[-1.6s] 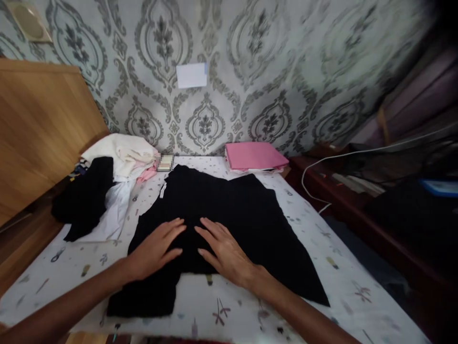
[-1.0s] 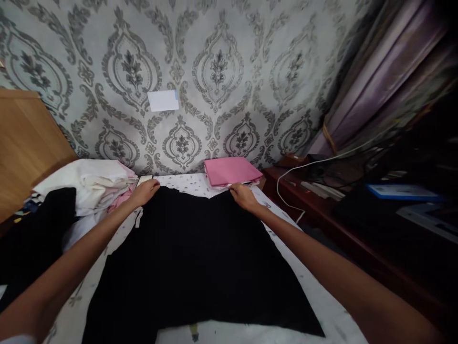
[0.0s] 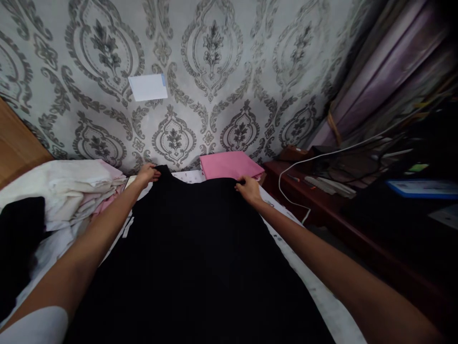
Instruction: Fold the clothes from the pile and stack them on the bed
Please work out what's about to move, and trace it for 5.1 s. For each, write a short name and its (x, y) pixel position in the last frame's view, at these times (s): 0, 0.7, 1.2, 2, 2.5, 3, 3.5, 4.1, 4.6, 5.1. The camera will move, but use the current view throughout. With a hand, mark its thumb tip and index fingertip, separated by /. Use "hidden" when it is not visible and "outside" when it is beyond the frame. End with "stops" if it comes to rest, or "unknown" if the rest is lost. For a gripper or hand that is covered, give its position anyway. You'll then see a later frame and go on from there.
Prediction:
black T-shirt: (197, 258) (194, 254) (194, 254) (194, 254) (198, 255) (200, 256) (194, 275) (194, 278) (190, 275) (184, 271)
left hand: (160, 170)/(159, 165) (157, 209)/(154, 199) (168, 234)/(166, 218) (169, 310)/(180, 276) (161, 176)/(163, 172) (162, 178)/(166, 174) (133, 210)/(138, 205) (136, 254)/(140, 250) (124, 203)/(122, 207) (132, 212)/(131, 207)
right hand: (239, 184)/(236, 180) (238, 206)/(238, 196) (217, 262)/(214, 238) (256, 292)/(245, 265) (228, 189)/(224, 182) (232, 192)/(229, 190) (247, 212)/(241, 208) (258, 230)/(250, 225) (249, 210)/(249, 209) (255, 211)/(259, 215)

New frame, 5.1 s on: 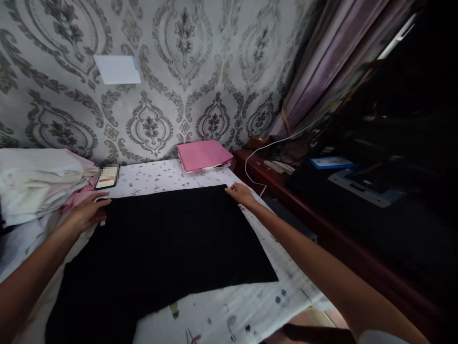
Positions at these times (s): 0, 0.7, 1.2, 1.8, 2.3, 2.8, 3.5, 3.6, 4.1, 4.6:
left hand: (112, 199)/(110, 195) (112, 202)/(111, 194) (117, 204)/(115, 192) (116, 200)/(113, 188) (119, 190)/(117, 185) (119, 191)/(115, 186) (138, 201)/(132, 190) (137, 201)/(130, 190) (124, 198)/(127, 191) (121, 226)/(132, 215)
right hand: (227, 189)/(230, 193) (232, 186)/(235, 190) (223, 188)/(230, 189) (224, 183)/(224, 180) (223, 179)/(223, 176) (225, 180)/(224, 177) (203, 190)/(205, 181) (204, 190)/(207, 181) (210, 189)/(210, 181) (145, 222)/(139, 218)

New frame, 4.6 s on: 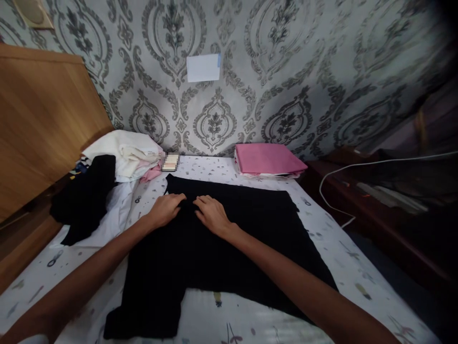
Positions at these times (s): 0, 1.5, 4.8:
black T-shirt: (218, 239) (220, 237) (223, 214)
left hand: (178, 207)/(186, 200) (182, 187)/(182, 178) (169, 191)/(166, 190)
right hand: (197, 210)/(192, 205) (170, 230)/(168, 210) (308, 235)/(304, 218)

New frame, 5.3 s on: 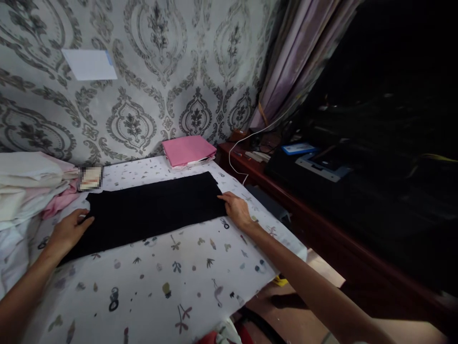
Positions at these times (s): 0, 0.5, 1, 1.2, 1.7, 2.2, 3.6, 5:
right hand: (229, 203)/(216, 197) (224, 197)/(219, 190) (206, 210)/(203, 197) (207, 210)/(203, 197) (206, 210)/(203, 198) (131, 214)/(127, 202) (190, 190)/(189, 181) (215, 202)/(217, 203)

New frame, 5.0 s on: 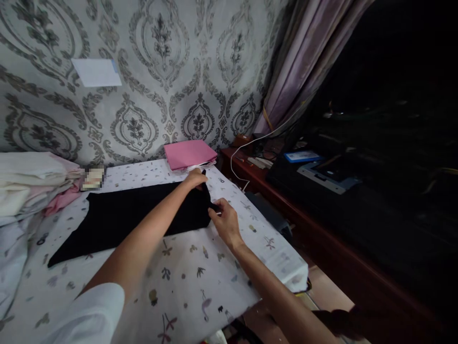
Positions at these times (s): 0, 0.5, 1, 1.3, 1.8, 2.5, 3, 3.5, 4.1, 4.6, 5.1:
black T-shirt: (143, 214) (132, 217) (130, 217) (130, 216) (133, 215) (158, 211) (161, 213) (131, 218) (131, 219) (121, 223) (130, 222)
right hand: (209, 208)/(211, 209) (159, 229)/(153, 229) (162, 233)/(155, 234) (158, 224)/(158, 221) (167, 234)/(170, 218) (198, 210)/(208, 215) (197, 214)/(204, 215) (116, 245)/(110, 247) (96, 249)/(94, 250) (151, 244)/(146, 221) (158, 240)/(155, 233)

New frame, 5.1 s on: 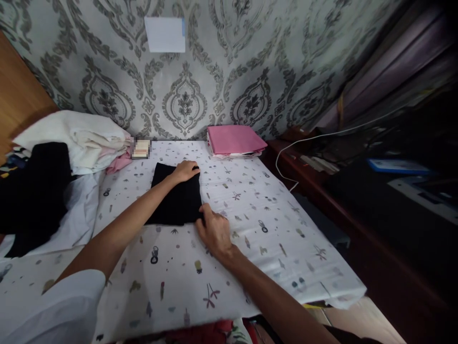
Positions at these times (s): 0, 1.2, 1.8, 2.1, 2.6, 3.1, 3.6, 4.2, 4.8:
black T-shirt: (177, 196) (175, 192) (175, 195) (175, 196) (174, 196) (173, 195) (192, 194) (242, 124) (243, 130)
left hand: (198, 169)/(197, 168) (176, 213)/(179, 212) (199, 163)/(191, 167) (201, 166)/(197, 167) (194, 162)/(192, 164) (176, 171)/(170, 169) (172, 181)/(170, 183) (220, 131)/(217, 116) (227, 141)/(218, 137)
right hand: (203, 219)/(199, 211) (195, 215)/(192, 218) (170, 227)/(167, 210) (170, 228)/(167, 210) (174, 225)/(171, 209) (197, 205)/(204, 208) (212, 199)/(212, 195) (261, 128)/(261, 124) (225, 131)/(227, 125)

